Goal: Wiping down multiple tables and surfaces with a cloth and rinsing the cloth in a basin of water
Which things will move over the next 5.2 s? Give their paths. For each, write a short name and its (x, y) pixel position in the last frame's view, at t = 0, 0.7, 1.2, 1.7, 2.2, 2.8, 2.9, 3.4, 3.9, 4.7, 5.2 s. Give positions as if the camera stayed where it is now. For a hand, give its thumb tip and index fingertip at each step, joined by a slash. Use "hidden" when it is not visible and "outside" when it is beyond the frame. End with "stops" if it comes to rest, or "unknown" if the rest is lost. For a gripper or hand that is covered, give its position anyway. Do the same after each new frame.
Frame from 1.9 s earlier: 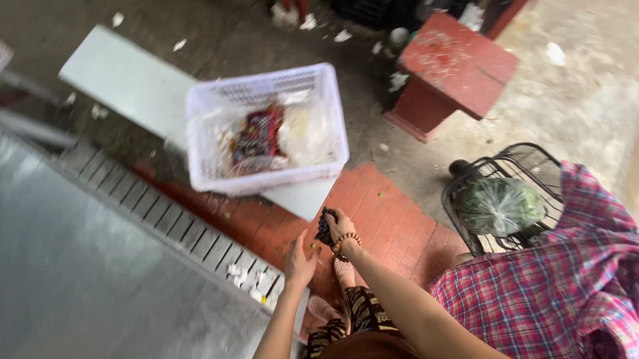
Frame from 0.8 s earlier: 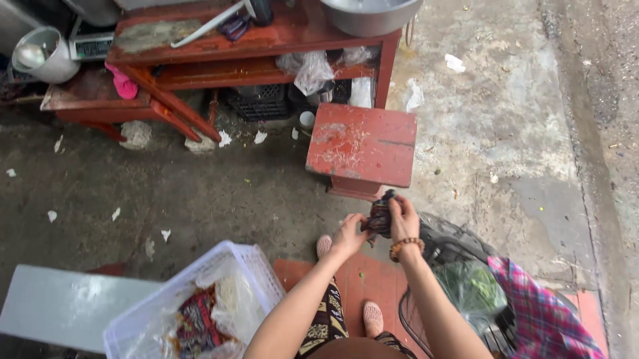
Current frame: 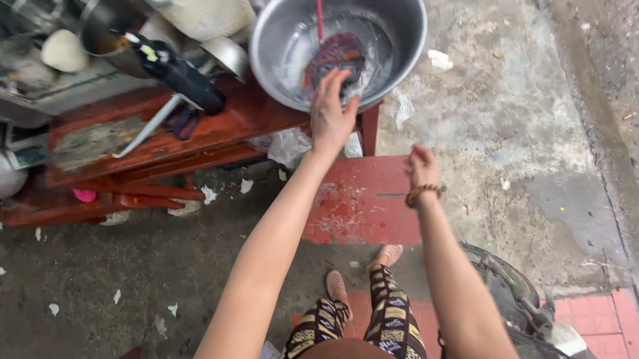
dark patterned cloth: (335, 60) (335, 60) (335, 60) (335, 60) (335, 60) (335, 60) (335, 60) (335, 60) (335, 60) (329, 75) (329, 45)
red wooden stool: (361, 199) (359, 205) (414, 196) (440, 160) (441, 146) (447, 110) (453, 104) (432, 52) stops
left hand: (356, 95)/(349, 71) (357, 231)/(350, 216) (367, 231)/(351, 217) (413, 191)/(402, 170) (403, 183)/(398, 166) (426, 177)/(423, 161) (431, 178)/(429, 160) (444, 172)/(436, 151) (477, 149)/(467, 128) (299, 87)/(296, 80) (323, 38)/(317, 43)
right hand: (411, 154)/(412, 146) (405, 221)/(409, 217) (432, 230)/(454, 225) (445, 201)/(463, 194) (441, 173)/(450, 179) (455, 196)/(460, 203) (460, 197)/(464, 202) (495, 169)/(495, 172) (501, 143)/(499, 145) (339, 38)/(334, 30) (361, 36)/(362, 28)

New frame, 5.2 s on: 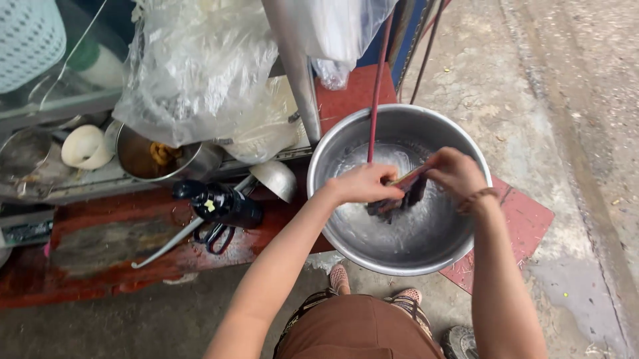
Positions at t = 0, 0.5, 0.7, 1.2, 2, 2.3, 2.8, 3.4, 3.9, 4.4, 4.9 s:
dark patterned cloth: (401, 193) (403, 194) (396, 205) (408, 179) (404, 187) (387, 195) (428, 182) (393, 199) (397, 171) (394, 164) (412, 186)
left hand: (403, 196)/(389, 191) (387, 215)/(381, 210) (391, 224)/(379, 201) (401, 163)/(411, 167) (387, 181)/(379, 180) (369, 229)/(366, 227) (409, 160)/(393, 159) (380, 216)/(371, 200) (386, 162)/(396, 165) (389, 166)/(402, 167) (386, 197)/(385, 197)
right hand: (425, 175)/(425, 164) (411, 188)/(410, 170) (397, 188)/(404, 180) (409, 165)/(424, 162) (424, 184)/(432, 175) (402, 226)/(405, 222) (462, 154)/(466, 155) (403, 197)/(403, 183) (386, 173)/(402, 171) (406, 153)/(403, 155) (431, 186)/(433, 183)

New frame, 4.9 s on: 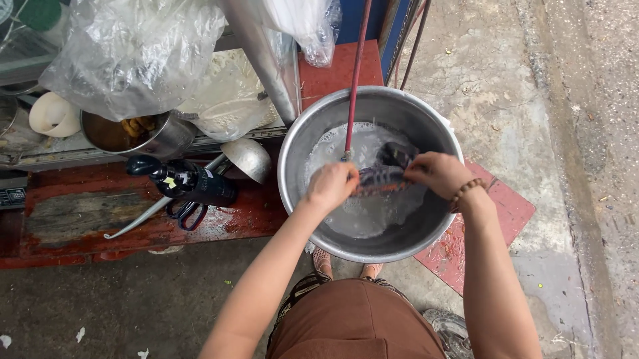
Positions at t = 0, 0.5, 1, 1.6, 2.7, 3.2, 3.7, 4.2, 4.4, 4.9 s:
dark patterned cloth: (384, 175) (372, 190) (355, 186) (384, 159) (373, 171) (352, 173) (396, 164) (597, 163) outside outside
large metal basin: (370, 175) (370, 175) (370, 175) (370, 175) (370, 175) (370, 178) (359, 181) (467, 194) (580, 201) outside
red water hose: (356, 78) (356, 78) (356, 78) (356, 78) (356, 78) (362, 60) (460, 22) outside outside outside
left hand: (359, 183)/(359, 183) (353, 220)/(339, 217) (348, 184)/(340, 172) (377, 168)/(367, 140) (390, 145)/(381, 150) (365, 139)/(343, 127) (420, 112)/(423, 115) (621, 94)/(614, 96) outside outside/(637, 72)
right hand: (404, 176)/(407, 172) (392, 207)/(393, 202) (377, 188)/(381, 165) (420, 130)/(409, 145) (356, 191)/(371, 191) (424, 177)/(451, 144) (422, 211)/(426, 207) (490, 242)/(490, 241) (544, 257)/(546, 260) (592, 215)/(578, 215)

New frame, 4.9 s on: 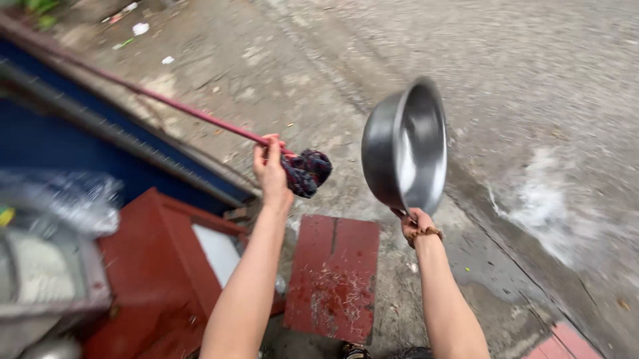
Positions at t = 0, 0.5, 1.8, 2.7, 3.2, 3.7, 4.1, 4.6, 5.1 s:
dark patterned cloth: (307, 172) (212, 221) (178, 317) (141, 323) (141, 323) (141, 323) (153, 321) outside (94, 328)
large metal basin: (407, 150) (269, 180) (145, 291) stops
red water hose: (165, 100) (99, 156) (98, 223) (23, 274) stops
left hand: (272, 137)/(274, 137) (181, 188)/(180, 181) (171, 295)/(154, 284) (61, 350)/(48, 345) outside outside outside outside outside
right hand: (411, 205)/(407, 208) (312, 223)/(324, 223) (185, 277)/(181, 246) outside outside outside/(10, 346) (147, 312)/(161, 312) (50, 339)/(24, 356) (75, 318)/(56, 331)

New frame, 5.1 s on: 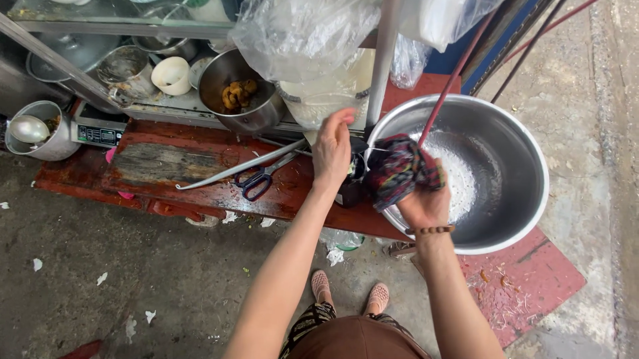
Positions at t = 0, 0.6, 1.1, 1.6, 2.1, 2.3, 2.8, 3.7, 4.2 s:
dark patterned cloth: (401, 170) (420, 197) (415, 206) (415, 206) (415, 206) (415, 206) (415, 206) (415, 206) (414, 193)
red water hose: (451, 82) (451, 82) (476, 71) (483, 64) (487, 60) (480, 60) (469, 61) (466, 71) (460, 65)
left hand: (342, 124)/(354, 113) (395, 181)/(398, 155) (393, 187)/(390, 179) (404, 171)/(407, 174) (405, 182)/(410, 183) (407, 182)/(412, 183) (402, 179)/(407, 181) (382, 167)/(378, 158) (392, 159)/(378, 147)
right hand: (436, 158)/(422, 156) (410, 182)/(432, 162) (405, 149)/(402, 157) (413, 157)/(418, 159) (413, 178)/(418, 176) (411, 177)/(415, 175) (407, 174)/(411, 171) (408, 148)/(411, 142) (439, 179)/(419, 154)

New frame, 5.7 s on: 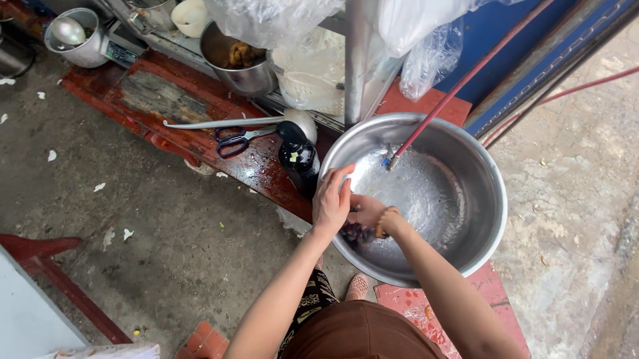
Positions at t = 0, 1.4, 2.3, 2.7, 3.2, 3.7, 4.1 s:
dark patterned cloth: (356, 231) (245, 222) (1, 203) outside outside outside outside
large metal basin: (412, 199) (358, 209) hidden hidden hidden hidden hidden
left hand: (347, 178)/(355, 165) (211, 219)/(237, 209) outside outside outside outside outside
right hand: (347, 219)/(344, 210) (224, 221)/(229, 215) (14, 212)/(4, 206) outside outside outside outside

